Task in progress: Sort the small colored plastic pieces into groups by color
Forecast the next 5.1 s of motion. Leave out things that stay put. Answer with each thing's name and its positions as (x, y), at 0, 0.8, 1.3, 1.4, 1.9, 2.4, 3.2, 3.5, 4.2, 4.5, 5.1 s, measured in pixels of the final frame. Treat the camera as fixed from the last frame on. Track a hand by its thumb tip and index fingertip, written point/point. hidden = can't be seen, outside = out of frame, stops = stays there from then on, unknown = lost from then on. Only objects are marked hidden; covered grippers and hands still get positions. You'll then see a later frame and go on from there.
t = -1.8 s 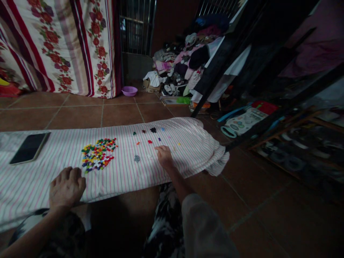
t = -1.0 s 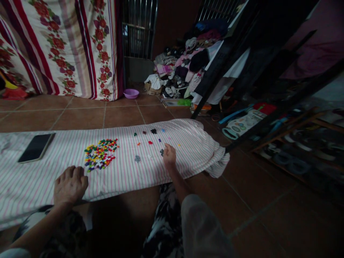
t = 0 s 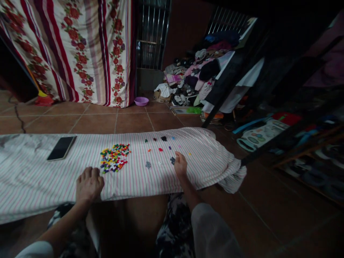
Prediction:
right hand: (177, 157)/(173, 153) (175, 156)/(172, 152) (159, 154)/(156, 149) (156, 153)/(153, 148) (148, 151)/(146, 148) (149, 145)/(147, 142) (145, 142)/(144, 141) (144, 142)/(141, 142) (143, 142)/(140, 143) (144, 139)/(141, 138) (153, 141)/(152, 141)

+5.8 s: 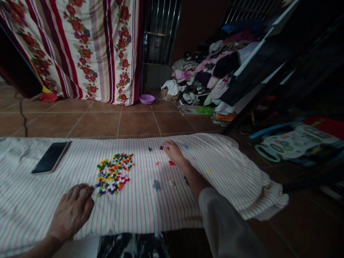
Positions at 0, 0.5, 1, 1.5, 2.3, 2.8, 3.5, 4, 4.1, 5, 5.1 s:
right hand: (166, 148)/(161, 145) (175, 153)/(176, 144) (174, 149)/(175, 143) unknown

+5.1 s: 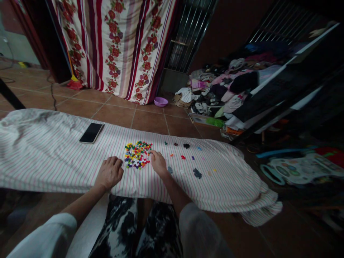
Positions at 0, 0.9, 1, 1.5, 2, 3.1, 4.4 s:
dark green plastic piece: hidden (149, 154) (150, 154) (163, 145) (169, 142) (167, 142) (166, 143)
right hand: (153, 156)/(150, 152) (152, 156)/(148, 154) (152, 156)/(149, 154) (164, 147)/(160, 145) (171, 143)/(168, 141) (167, 144)/(165, 142) (149, 145)/(143, 143)

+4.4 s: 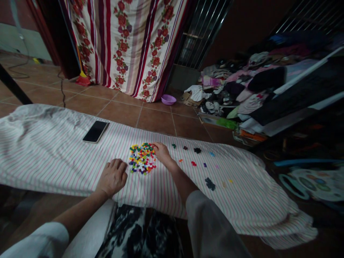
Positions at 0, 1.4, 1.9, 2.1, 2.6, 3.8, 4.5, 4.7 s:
tan plastic piece: hidden (153, 146) (153, 146) (154, 145) (164, 154) (220, 184) hidden hidden
right hand: (155, 148)/(149, 145) (153, 147)/(151, 146) (153, 146)/(151, 147) (154, 145)/(152, 145) (165, 156)/(162, 153) (220, 187)/(216, 181) (222, 187)/(216, 181) (220, 187)/(214, 181)

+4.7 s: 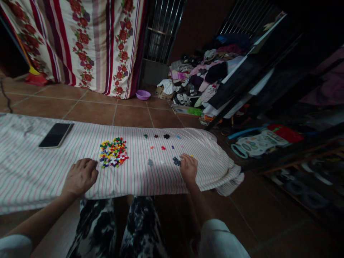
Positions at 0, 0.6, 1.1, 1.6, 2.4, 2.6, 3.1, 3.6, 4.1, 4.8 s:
right hand: (183, 160)/(179, 157) (172, 159)/(170, 158) (169, 162)/(165, 162) (168, 162)/(163, 160) (147, 164)/(142, 161) (145, 164)/(140, 162) (158, 162)/(153, 159) (161, 165)/(156, 161) (161, 167)/(156, 162) (166, 165)/(162, 159)

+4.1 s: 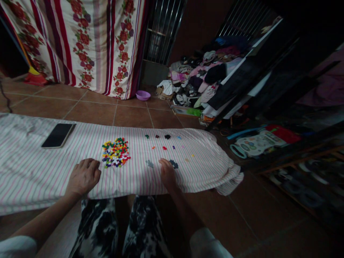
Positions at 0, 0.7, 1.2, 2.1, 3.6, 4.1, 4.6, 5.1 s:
white plastic piece: hidden hidden hidden (127, 156) (129, 155) (162, 159) (160, 163) hidden
right hand: (163, 167)/(157, 162) (168, 165)/(163, 159) (166, 163)/(162, 159) (128, 159)/(125, 158) (131, 156)/(129, 156) (163, 161)/(161, 159) (163, 167)/(159, 162) (161, 165)/(157, 164)

